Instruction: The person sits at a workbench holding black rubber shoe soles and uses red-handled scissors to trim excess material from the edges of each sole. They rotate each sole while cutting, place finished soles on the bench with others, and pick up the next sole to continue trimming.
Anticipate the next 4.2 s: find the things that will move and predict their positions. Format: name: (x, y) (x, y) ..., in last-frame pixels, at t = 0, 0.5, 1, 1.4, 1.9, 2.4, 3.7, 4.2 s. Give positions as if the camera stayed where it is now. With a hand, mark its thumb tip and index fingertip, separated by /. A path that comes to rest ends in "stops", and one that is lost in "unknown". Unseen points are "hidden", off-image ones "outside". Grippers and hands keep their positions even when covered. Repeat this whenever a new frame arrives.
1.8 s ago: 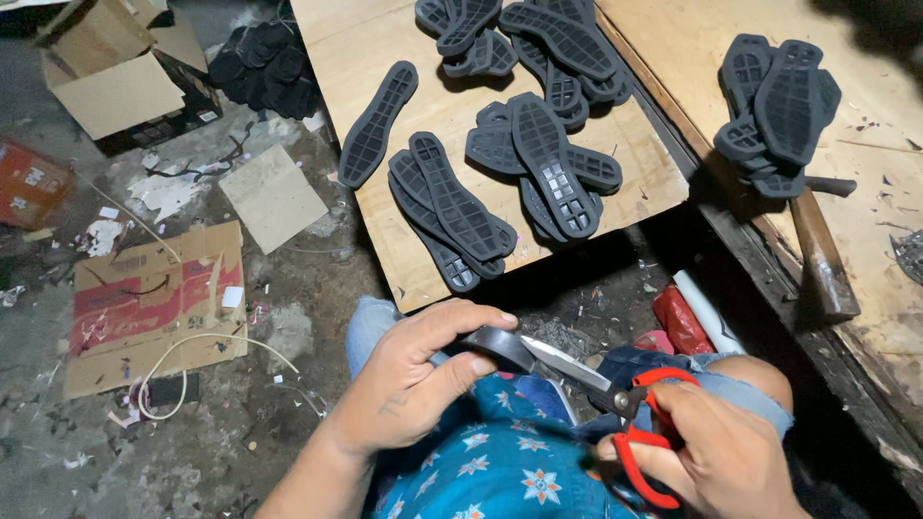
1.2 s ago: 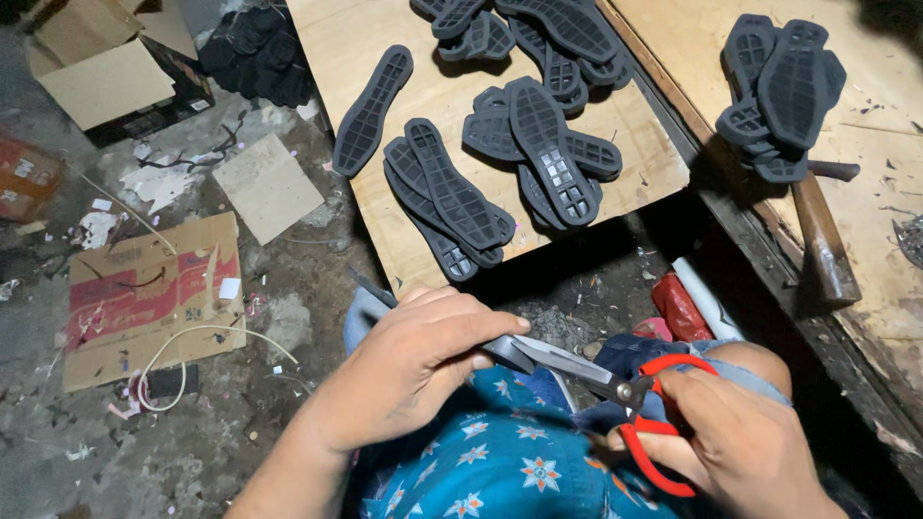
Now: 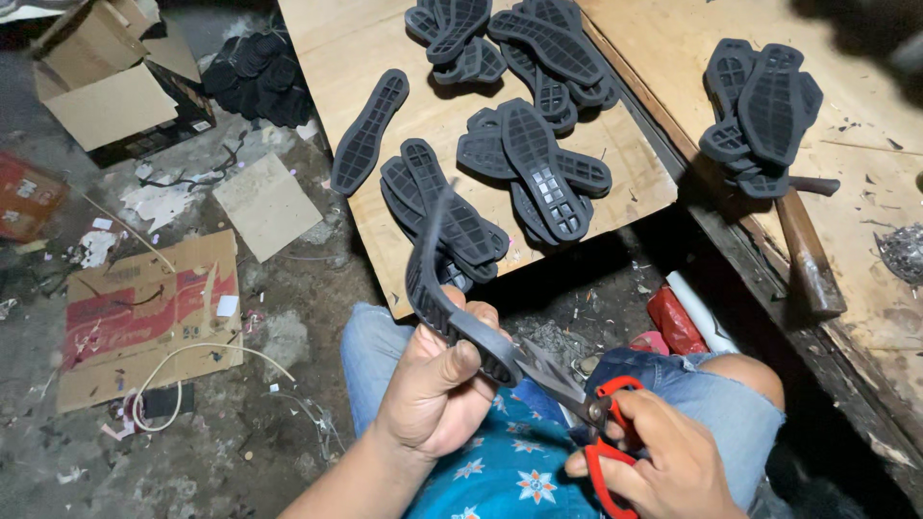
red-handled scissors: (593, 411) (594, 414) (599, 413) (596, 418) (613, 386) (581, 404) (558, 407) (559, 411)
black rubber shoe sole: (431, 300) (399, 301) (417, 286) (445, 303) (507, 320) (427, 265) (454, 274) (460, 281)
left hand: (468, 352)/(459, 321) (460, 358)/(447, 316) (492, 380)/(472, 345) (500, 392)/(496, 355) (553, 429)/(537, 308) (434, 296)/(438, 260) (473, 306)/(471, 267) (472, 310)/(475, 276)
right hand: (572, 469)/(605, 409) (575, 468)/(606, 417) (593, 475)/(616, 412) (595, 483)/(620, 420) (576, 451)/(589, 386) (594, 468)/(556, 410) (562, 471)/(546, 427) (565, 457)/(552, 430)

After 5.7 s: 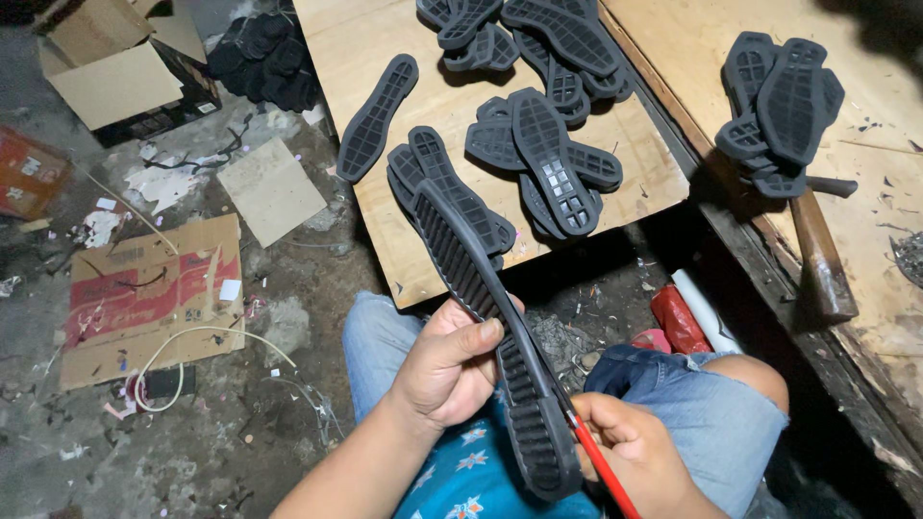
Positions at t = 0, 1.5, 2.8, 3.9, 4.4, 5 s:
red-handled scissors: (573, 420) (564, 417) (585, 397) stops
black rubber shoe sole: (508, 339) (517, 373) (495, 371) (503, 373) (506, 374) (515, 382)
left hand: (494, 327)/(508, 309) (496, 341)/(522, 318) (455, 331)/(475, 315) (467, 338)/(474, 318) (481, 353)/(481, 329) (499, 364)/(508, 339)
right hand: (569, 450)/(555, 418) (555, 467)/(545, 426) (573, 461)/(603, 396) (581, 465)/(603, 407) (587, 460)/(609, 409) (573, 469)/(599, 409)

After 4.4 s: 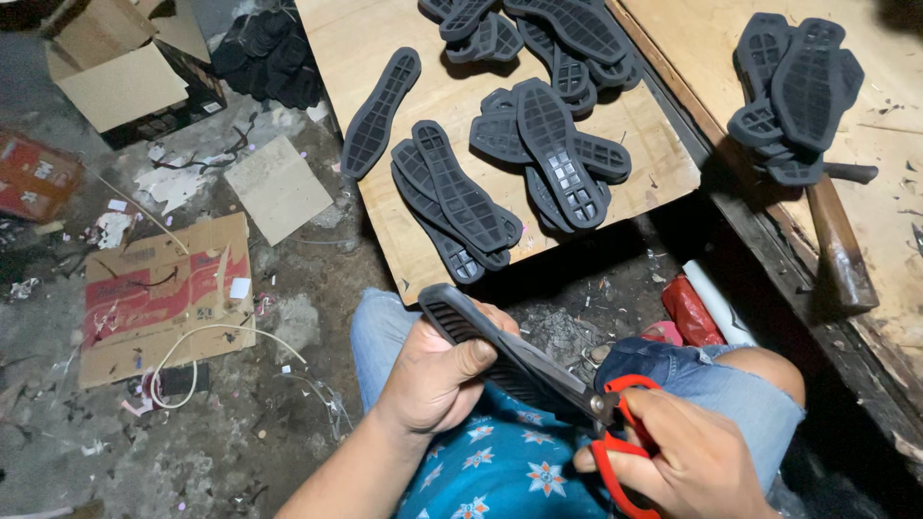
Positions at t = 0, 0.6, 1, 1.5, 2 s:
black rubber shoe sole: (513, 372) (523, 379) (529, 387) (532, 388) (536, 388)
left hand: (488, 351)/(488, 327) (507, 362)/(515, 336) (514, 370)/(522, 344) (518, 379)/(529, 353) (522, 379)/(539, 357)

